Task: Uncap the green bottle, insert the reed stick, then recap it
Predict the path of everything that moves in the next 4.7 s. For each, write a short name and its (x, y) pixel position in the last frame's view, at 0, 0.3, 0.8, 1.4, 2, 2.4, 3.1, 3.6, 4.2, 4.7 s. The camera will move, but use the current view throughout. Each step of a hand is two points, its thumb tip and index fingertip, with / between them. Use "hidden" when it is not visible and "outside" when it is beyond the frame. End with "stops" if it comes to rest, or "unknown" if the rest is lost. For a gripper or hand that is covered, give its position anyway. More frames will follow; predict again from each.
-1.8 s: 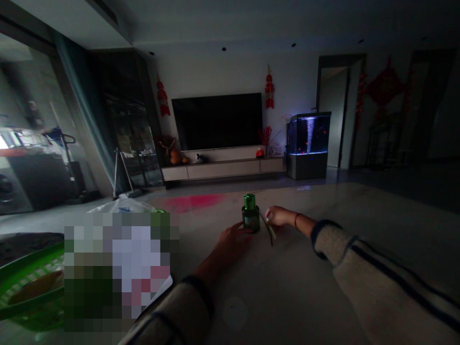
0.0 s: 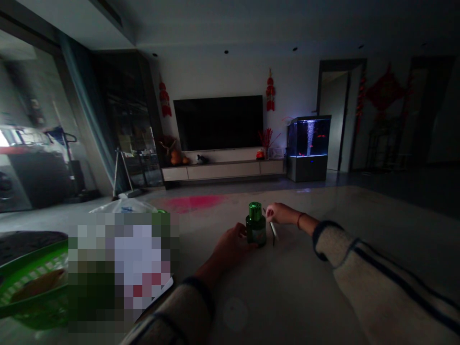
thin dark and white reed sticks: (272, 228) (275, 231) (275, 229) (287, 244) stops
left hand: (256, 247)/(248, 234) (255, 244)/(250, 234) (250, 237)/(244, 243) (235, 238)/(232, 250) (240, 254)/(242, 264) (226, 225)/(226, 269) (243, 244)/(243, 256) (235, 234)/(239, 246) (239, 237)/(242, 250) (240, 239)/(241, 250)
right hand: (269, 222)/(268, 222) (272, 230)/(273, 230) (275, 220)/(276, 222) (283, 233)/(283, 238) (303, 238)/(302, 245) (319, 212)/(333, 248) (287, 234)/(289, 232) (249, 223)/(261, 201) (247, 226)/(256, 212) (247, 221)/(255, 208)

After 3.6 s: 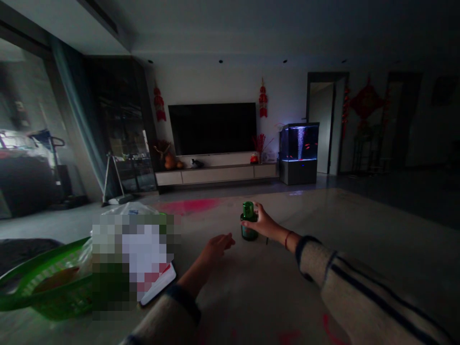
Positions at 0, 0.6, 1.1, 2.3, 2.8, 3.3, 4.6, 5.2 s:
green bottle with shiny cap: (249, 222) (248, 223) (248, 219) (261, 257) (263, 256) (263, 256) (257, 252) (255, 248)
left hand: (230, 232)/(234, 243) (234, 235)/(237, 246) (235, 236)/(236, 246) (236, 238)/(236, 247) (239, 249)/(239, 250) unknown
right hand: (242, 223)/(253, 203) (241, 226)/(249, 213) (241, 221)/(248, 209) (252, 267)/(253, 238) (258, 254)/(257, 232) (258, 245)/(261, 229) (248, 249)/(257, 234) (256, 236)/(256, 221)

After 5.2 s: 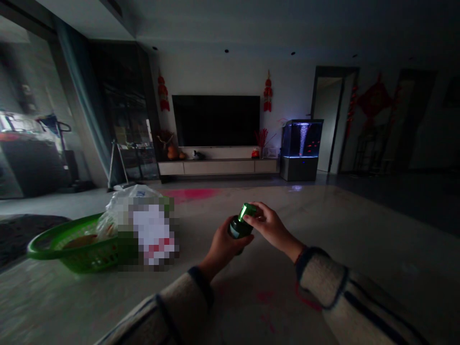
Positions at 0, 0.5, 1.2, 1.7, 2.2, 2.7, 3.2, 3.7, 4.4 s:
left hand: (252, 236)/(242, 222) (249, 235)/(236, 220) (250, 233)/(236, 223) (247, 228)/(234, 219) (256, 239)/(243, 224) (258, 242)/(245, 226) (255, 239)/(242, 224) stops
right hand: (245, 217)/(247, 206) (249, 211)/(250, 204) (251, 214)/(253, 203) (255, 208)/(251, 204) (242, 221)/(245, 210) (248, 211)/(249, 203) (251, 210)/(253, 202) (251, 208)/(255, 201) (255, 206)/(257, 200)

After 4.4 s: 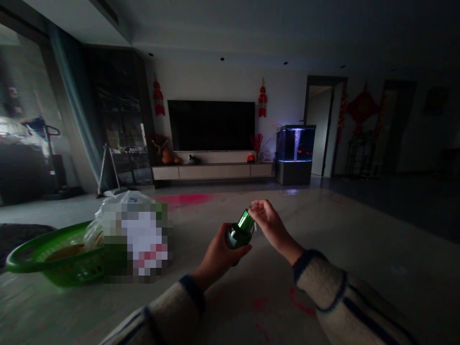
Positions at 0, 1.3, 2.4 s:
right hand: (251, 211)/(253, 205) (254, 216)/(252, 209) (252, 216)/(255, 214)

